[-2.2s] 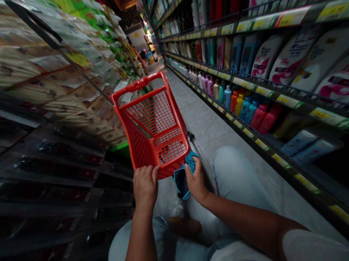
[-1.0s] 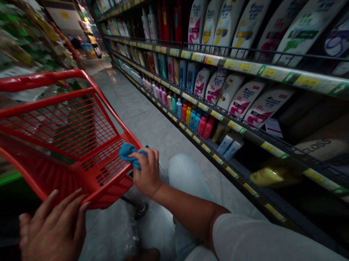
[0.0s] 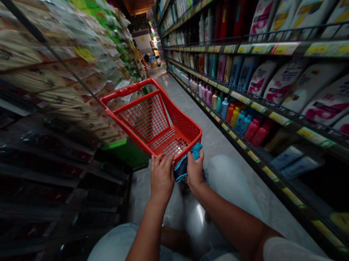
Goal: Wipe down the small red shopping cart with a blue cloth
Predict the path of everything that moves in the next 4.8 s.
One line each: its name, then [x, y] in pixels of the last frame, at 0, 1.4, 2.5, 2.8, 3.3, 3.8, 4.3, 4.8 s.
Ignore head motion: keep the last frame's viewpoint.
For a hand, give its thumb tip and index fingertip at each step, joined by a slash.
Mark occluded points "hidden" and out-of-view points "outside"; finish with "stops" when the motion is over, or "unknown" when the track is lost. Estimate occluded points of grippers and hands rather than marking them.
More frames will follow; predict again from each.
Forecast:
small red shopping cart: [155, 125] [158, 125] [138, 145] [134, 148] [132, 148] [132, 150] [139, 147] [141, 147]
blue cloth: hidden hidden [193, 138] [153, 155] [164, 157] [173, 159] [178, 161] [175, 156]
left hand: [173, 163]/[175, 156] [188, 138]/[183, 137] [138, 152]/[138, 152] [133, 157]/[133, 153] [119, 160]/[121, 159] [130, 162]/[130, 160] [144, 158]/[144, 155] [146, 158]/[149, 153]

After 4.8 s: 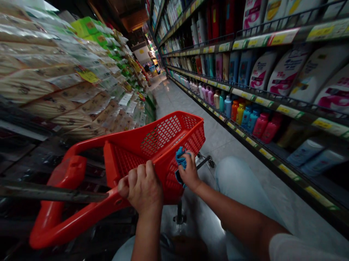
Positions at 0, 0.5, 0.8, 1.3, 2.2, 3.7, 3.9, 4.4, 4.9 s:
small red shopping cart: [145, 158] [145, 157] [143, 156] [144, 157] [147, 154] [137, 155] [128, 162] [128, 160] [130, 169]
blue cloth: [180, 162] [174, 174] [176, 193] [177, 163] [182, 173] [174, 181] [163, 193] [164, 186] [184, 172]
left hand: [150, 169]/[153, 163] [152, 170]/[152, 159] [153, 167]/[154, 157] [81, 209]/[83, 198] [93, 198]/[96, 204] [133, 206]/[136, 188] [130, 220]/[130, 200] [120, 197]/[113, 179] [113, 207]/[99, 187]
right hand: [181, 163]/[179, 156] [180, 181]/[175, 173] [179, 188]/[178, 176] [182, 154]/[182, 147] [183, 174]/[181, 166] [173, 173]/[173, 159] [167, 185]/[160, 170] [167, 180]/[151, 175] [172, 163]/[170, 165]

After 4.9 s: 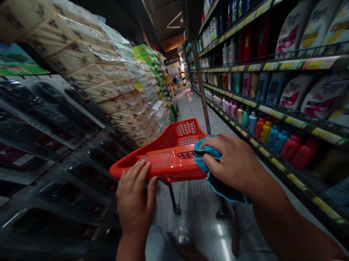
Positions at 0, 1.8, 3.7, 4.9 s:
small red shopping cart: [172, 154] [178, 154] [188, 144] [185, 156]
blue cloth: [213, 163] [210, 133] hidden [218, 137]
left hand: [155, 179]/[150, 162] [169, 191]/[157, 183] [197, 185]/[184, 158] [190, 162]/[180, 157]
right hand: [203, 155]/[203, 156] [206, 143]/[204, 137] unknown

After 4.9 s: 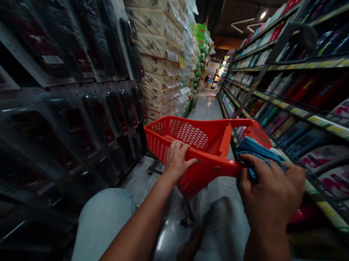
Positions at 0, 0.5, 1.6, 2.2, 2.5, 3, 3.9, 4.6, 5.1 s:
small red shopping cart: [199, 151] [199, 149] [195, 138] [194, 137] [193, 138] [190, 135] [190, 132] stops
blue cloth: [256, 154] [237, 165] [211, 172] [203, 144] [230, 145] [210, 152] [209, 154] [186, 149] [189, 162]
left hand: [196, 159]/[189, 149] [186, 152]/[181, 151] [190, 149]/[190, 146] [186, 152]/[188, 150] [186, 153]/[188, 149] [185, 152]/[189, 146] [187, 151]/[190, 143] [183, 150]/[184, 144] [179, 163]/[182, 150]
right hand: [244, 166]/[242, 157] [229, 169]/[230, 163] [221, 163]/[224, 164] [208, 149]/[205, 143] [229, 148]/[232, 142] [212, 153]/[212, 146] [212, 151]/[215, 147] [191, 154]/[188, 144] [194, 156]/[197, 151]

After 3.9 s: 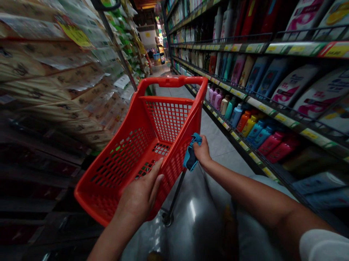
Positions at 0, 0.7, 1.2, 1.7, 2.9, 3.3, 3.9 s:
small red shopping cart: [152, 145] [149, 148] [149, 145] [150, 144] [145, 144] [152, 141] [156, 137]
blue cloth: [192, 152] [156, 178] [174, 181] [167, 208] [179, 205] [198, 186] [206, 173]
left hand: [161, 177]/[161, 159] [152, 183]/[154, 166] [158, 204]/[155, 175] [144, 218]/[139, 220] [137, 200]/[132, 207] [156, 200]/[155, 179] [162, 183]/[167, 179]
right hand: [193, 146]/[194, 140] [169, 177]/[155, 170] [177, 168]/[176, 160] [167, 180]/[169, 172] [179, 182]/[179, 174] [197, 165]/[200, 160] [206, 156]/[208, 152]

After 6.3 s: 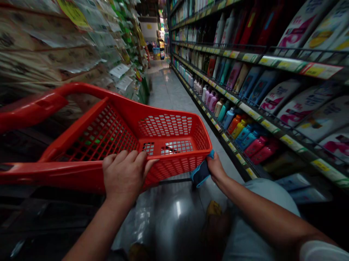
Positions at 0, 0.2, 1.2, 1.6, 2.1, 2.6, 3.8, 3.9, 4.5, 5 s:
small red shopping cart: [134, 141] [131, 139] [125, 146] [123, 145] [128, 144] [134, 143] [100, 152] [95, 156] [109, 153] [120, 148]
blue cloth: [201, 171] [199, 170] [179, 161] [164, 174] [163, 178] [182, 159] [190, 138] [166, 157] [118, 192] [145, 189]
left hand: [155, 158]/[147, 159] [158, 159]/[149, 158] [141, 156]/[138, 162] [139, 159]/[145, 159] unknown

